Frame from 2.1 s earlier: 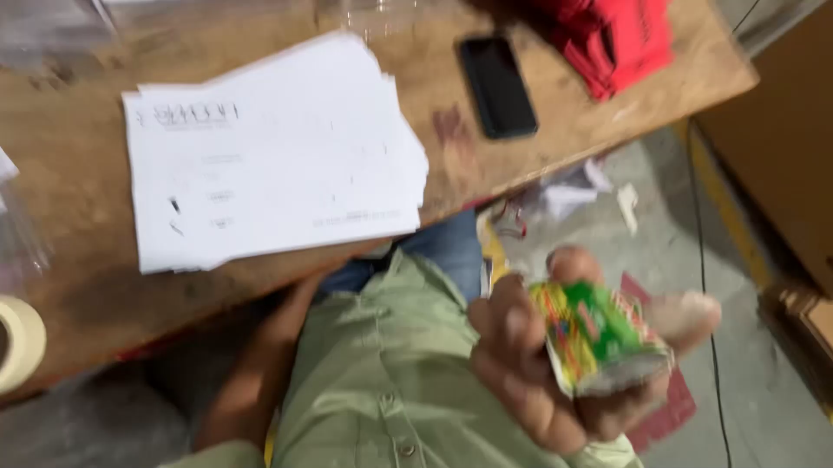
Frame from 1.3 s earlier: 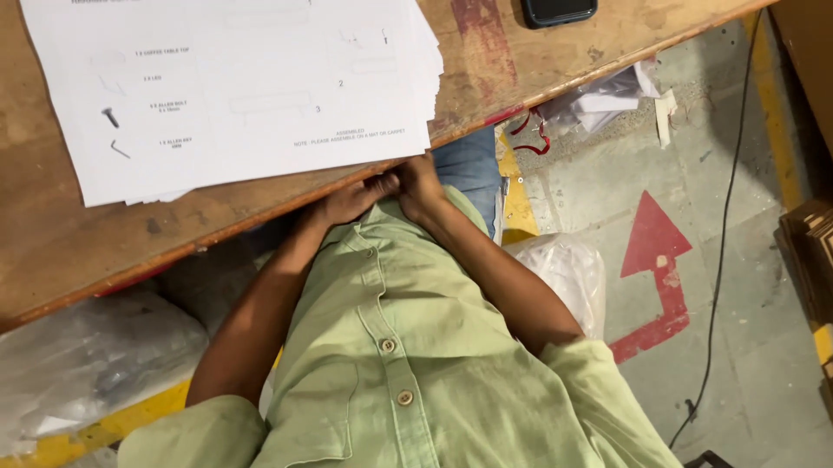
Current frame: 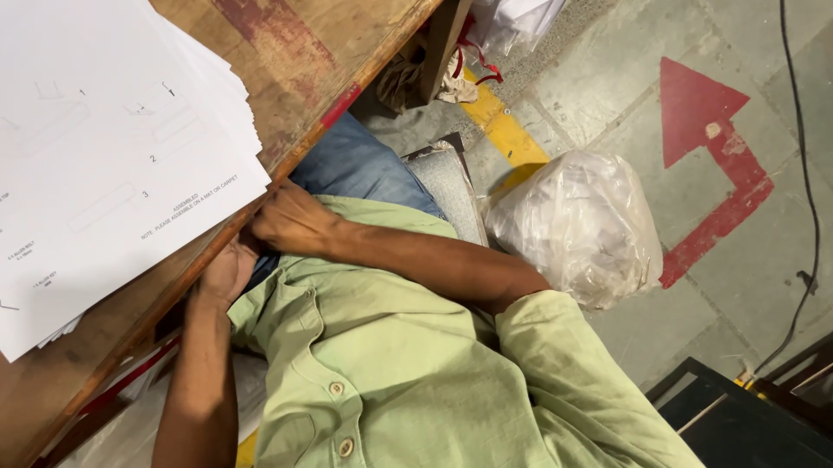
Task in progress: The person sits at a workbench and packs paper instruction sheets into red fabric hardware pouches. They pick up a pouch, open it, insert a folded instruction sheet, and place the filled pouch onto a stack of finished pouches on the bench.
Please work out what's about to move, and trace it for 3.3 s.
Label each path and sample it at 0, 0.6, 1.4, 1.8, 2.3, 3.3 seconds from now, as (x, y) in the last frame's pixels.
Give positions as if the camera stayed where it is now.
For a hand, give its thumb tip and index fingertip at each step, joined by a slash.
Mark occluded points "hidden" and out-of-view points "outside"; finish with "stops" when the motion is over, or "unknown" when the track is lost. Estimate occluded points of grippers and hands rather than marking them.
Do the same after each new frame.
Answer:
left hand: (235, 213)/(252, 201) (282, 213)/(276, 192) (287, 227)/(283, 214) (291, 225)/(291, 220) (291, 228)/(291, 219) (299, 279)/(298, 272)
right hand: (265, 226)/(261, 220) (352, 144)/(340, 119) (444, 146)/(444, 143) (446, 158)/(445, 157) (439, 155)/(439, 157) (399, 135)/(396, 126)

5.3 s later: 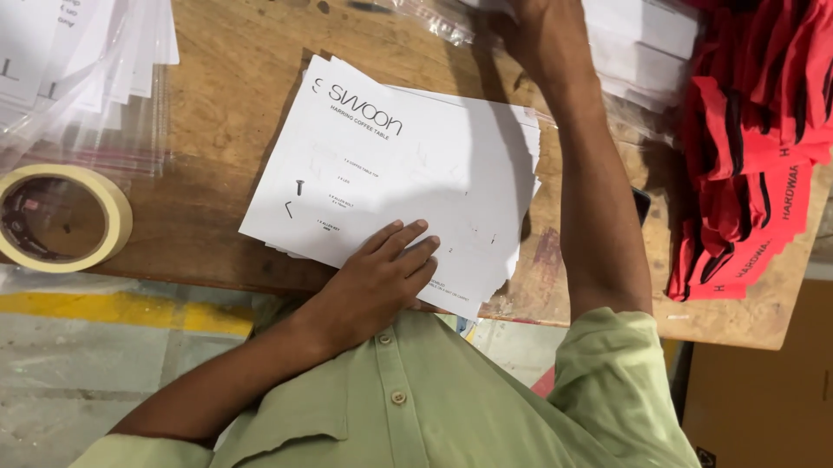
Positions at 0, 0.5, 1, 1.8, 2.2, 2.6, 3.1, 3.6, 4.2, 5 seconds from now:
white Swoon instruction sheet: (391, 189) (389, 176) (402, 172) (408, 157) (403, 166) (464, 165) (433, 188) (428, 196) (438, 197) (427, 195)
white printed leaflet: hidden (610, 38) (552, 71) (451, 267) hidden hidden hidden hidden hidden hidden
left hand: (414, 303)/(430, 259) (410, 251)/(401, 251) (367, 210)/(343, 194) (440, 245)/(447, 240) (419, 273)/(450, 240) (376, 142)/(350, 74) (343, 94)/(346, 50) (341, 87)/(362, 58) (310, 83)/(347, 67) (350, 104)/(373, 73)
right hand: (490, 25)/outside (565, 18)/outside (580, 113)/(591, 105) (532, 220)/(514, 210) (527, 202)/(524, 191) (565, 189)/(604, 165) (556, 165)/(545, 161) (547, 177)/(539, 172) (532, 183)/(523, 177) (541, 187)/(583, 145)

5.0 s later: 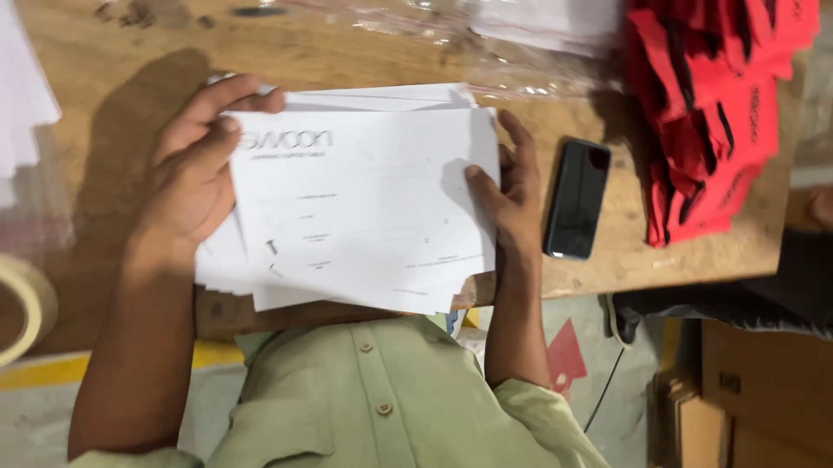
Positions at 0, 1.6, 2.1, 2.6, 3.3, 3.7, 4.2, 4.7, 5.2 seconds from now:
white Swoon instruction sheet: (367, 202) (463, 233) (425, 213) (370, 185) (347, 160) (368, 149) (351, 149) (323, 147) (312, 141)
right hand: (480, 169)/(515, 115) (487, 191)/(487, 171) (365, 141)/(357, 117) (424, 166)/(458, 113) (466, 221)/(500, 165) (482, 195)/(519, 150) (446, 178)/(453, 128) (364, 249)/(309, 185) (356, 233)/(295, 185)

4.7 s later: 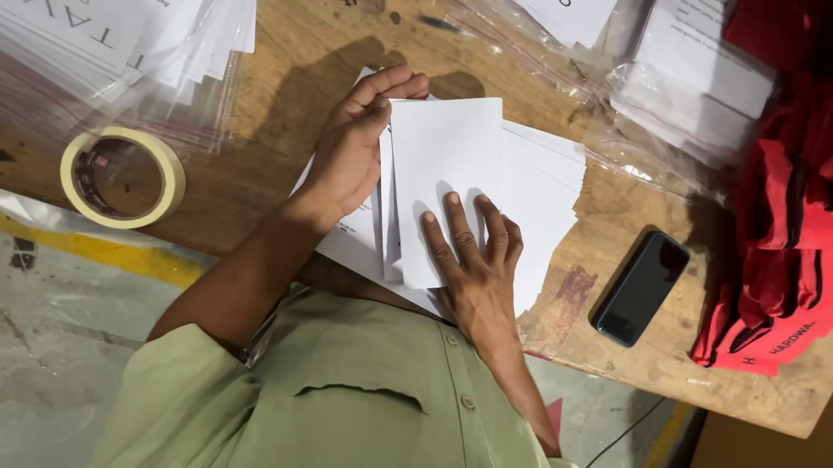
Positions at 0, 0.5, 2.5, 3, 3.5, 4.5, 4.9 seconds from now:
white Swoon instruction sheet: (445, 189) (438, 181) hidden hidden hidden (517, 194) (515, 200)
left hand: (383, 98)/(406, 74) (399, 113)/(415, 83) unknown

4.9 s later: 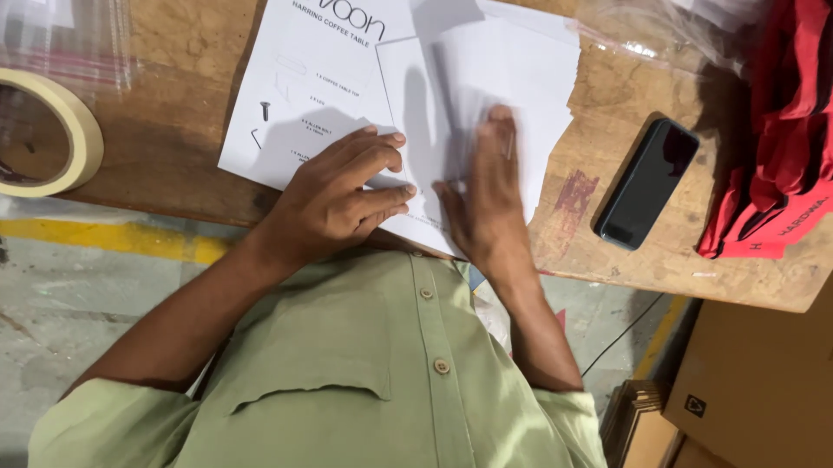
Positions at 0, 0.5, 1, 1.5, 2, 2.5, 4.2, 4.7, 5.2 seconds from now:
white Swoon instruction sheet: (449, 110) (462, 100) (436, 100) (430, 111) (428, 109) (456, 101) hidden (471, 105) (442, 53)
left hand: (406, 211)/(410, 194) (400, 210)/(406, 193) (402, 202)/(409, 196) (406, 212)/(403, 196) (430, 212)/(436, 185) (464, 193)/(505, 163) unknown
right hand: (448, 182)/(487, 124) (496, 170)/(506, 154) (467, 185)/(457, 149) (464, 184)/(453, 154) (476, 186)/(469, 149) (515, 201)/(520, 166) (442, 163)/(453, 145) (490, 127)/(512, 129) outside

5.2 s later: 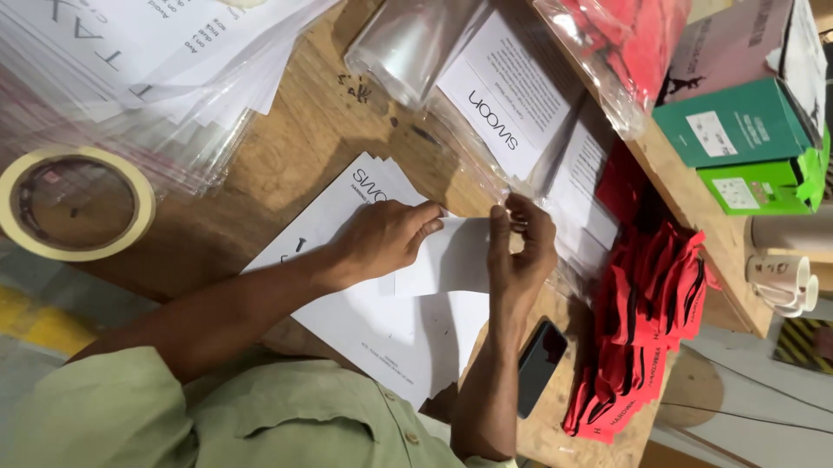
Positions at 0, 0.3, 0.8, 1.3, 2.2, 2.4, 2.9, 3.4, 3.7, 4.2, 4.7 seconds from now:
white Swoon instruction sheet: (445, 256) (435, 258) (441, 254) (390, 170) (528, 339) (515, 339) (517, 340) (560, 351) (509, 362) (487, 358) (469, 360)
red fabric hardware pouch: (622, 185) (622, 185) (597, 191) (450, 231) (419, 219) (424, 239) (444, 271) (424, 260) (415, 256) (421, 254) (424, 246)
left hand: (432, 228)/(425, 225) (406, 241)/(425, 222) (415, 235)/(428, 221) (372, 189)/(367, 179) (493, 293)/(502, 278) (501, 304)/(512, 290) (457, 354)/(475, 333) (459, 334)/(463, 315) (459, 317)/(460, 314) (476, 321)/(471, 318) (499, 315)/(506, 309)
right hand: (501, 213)/(511, 205) (535, 180)/(551, 170) (601, 207)/(619, 194) (528, 272)/(534, 260) (539, 364)/(543, 346) (522, 351)/(521, 336) (522, 333)/(509, 325) (533, 360)/(547, 354) (505, 389)/(535, 378) (474, 383)/(502, 365) (468, 379)/(470, 361)

